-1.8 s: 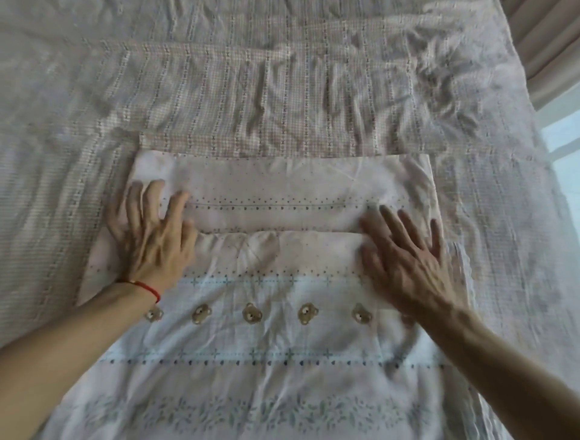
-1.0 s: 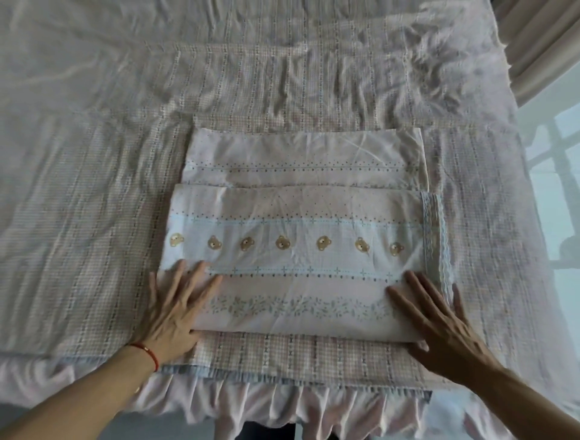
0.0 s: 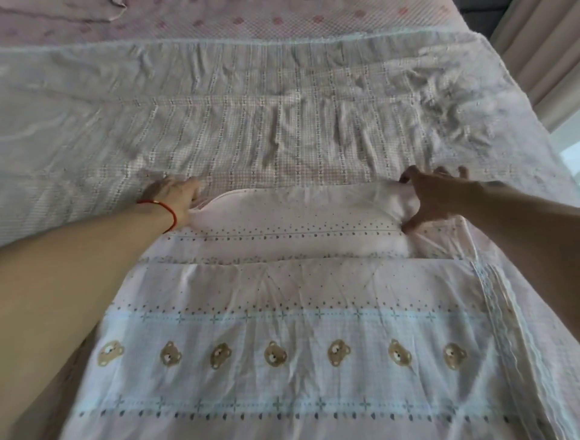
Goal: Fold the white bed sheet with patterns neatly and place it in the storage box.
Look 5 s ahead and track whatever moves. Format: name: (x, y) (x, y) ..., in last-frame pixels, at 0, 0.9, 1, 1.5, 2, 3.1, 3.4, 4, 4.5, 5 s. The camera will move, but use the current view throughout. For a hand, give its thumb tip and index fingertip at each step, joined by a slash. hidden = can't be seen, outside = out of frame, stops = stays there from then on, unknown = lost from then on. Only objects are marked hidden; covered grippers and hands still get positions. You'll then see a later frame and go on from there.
white bear-patterned bed sheet: (304, 322) (313, 379) (311, 379) (300, 373) (309, 375) outside (187, 402) (204, 386) (196, 382) hidden
left hand: (190, 218)/(194, 200) (114, 375)/(139, 352) (113, 385)/(138, 356) (302, 312)/(295, 272) (276, 328)/(262, 271) (154, 322)/(199, 338) (107, 342)/(134, 341) (138, 326)/(109, 327) (152, 342)/(116, 338) unknown
right hand: (399, 231)/(407, 182) (506, 384)/(488, 350) (496, 393)/(485, 352) (419, 302)/(432, 265) (482, 327)/(500, 369) (142, 339)/(178, 340) (85, 388)/(115, 366) (200, 345)/(218, 289) (195, 348)/(214, 287) outside

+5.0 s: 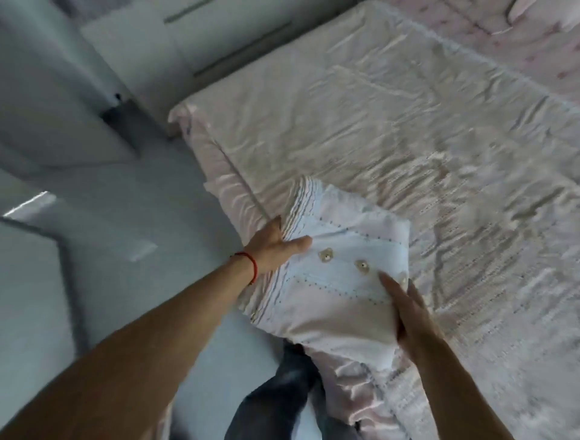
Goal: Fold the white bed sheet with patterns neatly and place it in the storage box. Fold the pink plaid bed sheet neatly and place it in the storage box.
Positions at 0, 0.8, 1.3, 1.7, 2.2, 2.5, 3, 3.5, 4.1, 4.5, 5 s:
white bear-patterned bed sheet: (331, 270) outside outside outside outside outside outside hidden hidden hidden hidden
left hand: (315, 237)/(300, 219) outside outside outside outside outside outside outside outside (59, 70)/(57, 46) outside
right hand: (379, 276)/(379, 271) outside outside outside outside outside outside outside (33, 141)/(26, 129) (102, 76)/(101, 68) outside

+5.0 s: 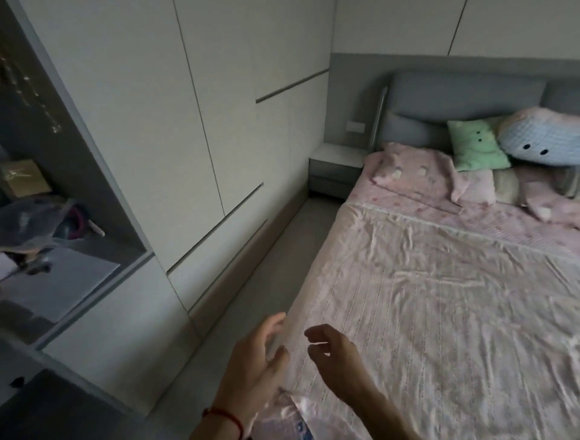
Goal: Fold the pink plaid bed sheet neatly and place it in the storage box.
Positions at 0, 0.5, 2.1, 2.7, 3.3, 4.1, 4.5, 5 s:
pink plaid bed sheet: (462, 331) (462, 331) (410, 231) (413, 234) (399, 288) (387, 298) (407, 309) (422, 231)
left hand: (287, 348)/(289, 314) (250, 205)/(256, 191) (356, 210)/(357, 206) (337, 207)/(344, 208) (315, 255)/(317, 261) (333, 277)/(333, 280) (310, 312)/(311, 321) (307, 250)/(312, 265)
right hand: (313, 346)/(304, 335) (279, 224)/(278, 218) (355, 244)/(373, 247) (367, 217)/(372, 224) (333, 272)/(326, 278) (304, 266)/(298, 266) (277, 309)/(274, 309) (261, 263)/(272, 259)

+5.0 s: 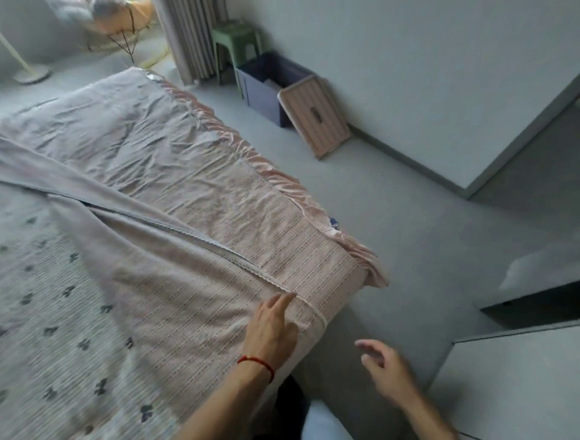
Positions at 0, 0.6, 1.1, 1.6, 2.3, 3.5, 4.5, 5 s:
pink plaid bed sheet: (136, 209) (151, 183) (151, 183) (151, 183) (151, 183) (151, 183) (151, 183) (13, 97)
left hand: (291, 322)/(295, 290) (393, 155)/(396, 125) (400, 44)/(405, 16) outside outside outside outside outside
right hand: (365, 364)/(349, 349) (461, 156)/(454, 152) (458, 23)/(444, 24) outside outside outside outside outside

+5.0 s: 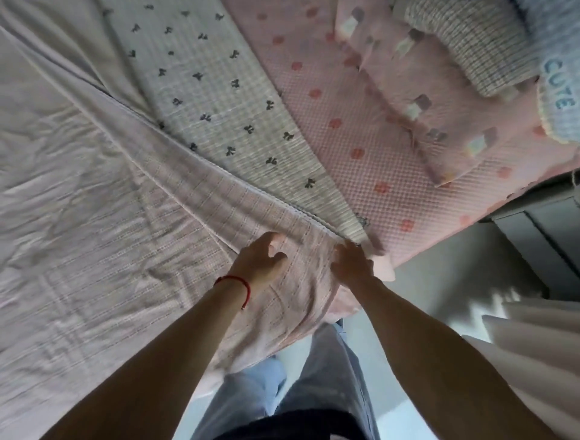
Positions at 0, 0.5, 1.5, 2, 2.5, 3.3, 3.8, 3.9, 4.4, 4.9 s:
pink plaid bed sheet: (118, 227) (140, 237) outside outside outside outside (52, 293) (61, 299) (55, 322) (52, 298)
left hand: (282, 253)/(282, 233) (293, 253)/(290, 238) (207, 321)/(201, 325) outside outside (13, 386)/(23, 385) (14, 399)/(15, 402) (20, 394)/(22, 397) outside/(9, 396) outside
right hand: (335, 264)/(336, 247) (337, 241)/(345, 238) (212, 403)/(217, 390) outside outside outside outside outside outside outside

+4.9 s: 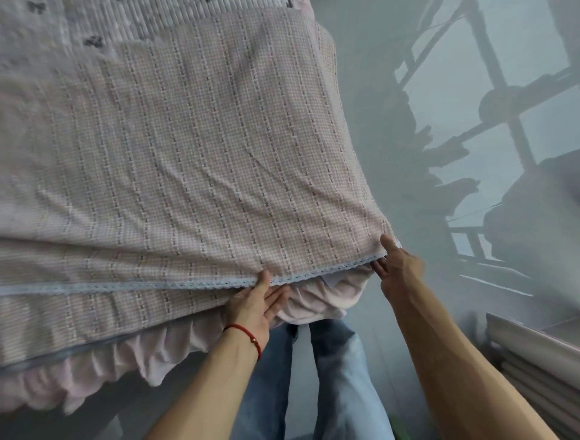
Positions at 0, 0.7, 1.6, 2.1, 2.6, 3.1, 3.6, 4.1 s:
pink plaid bed sheet: (145, 172) (122, 189) (42, 213) (49, 211) (33, 220) (17, 235) outside outside
left hand: (271, 270)/(278, 280) (221, 291)/(225, 292) (114, 311)/(121, 316) (119, 318)/(122, 323) (125, 314)/(128, 318) (128, 317)/(132, 318) (94, 309)/(111, 312) (19, 348)/(30, 349)
right hand: (377, 237)/(382, 245) (370, 239)/(386, 238) (243, 266)/(251, 222) (228, 297)/(221, 287) (214, 293)/(218, 284) (198, 311)/(207, 305) (179, 312)/(186, 304) (91, 327)/(80, 269)

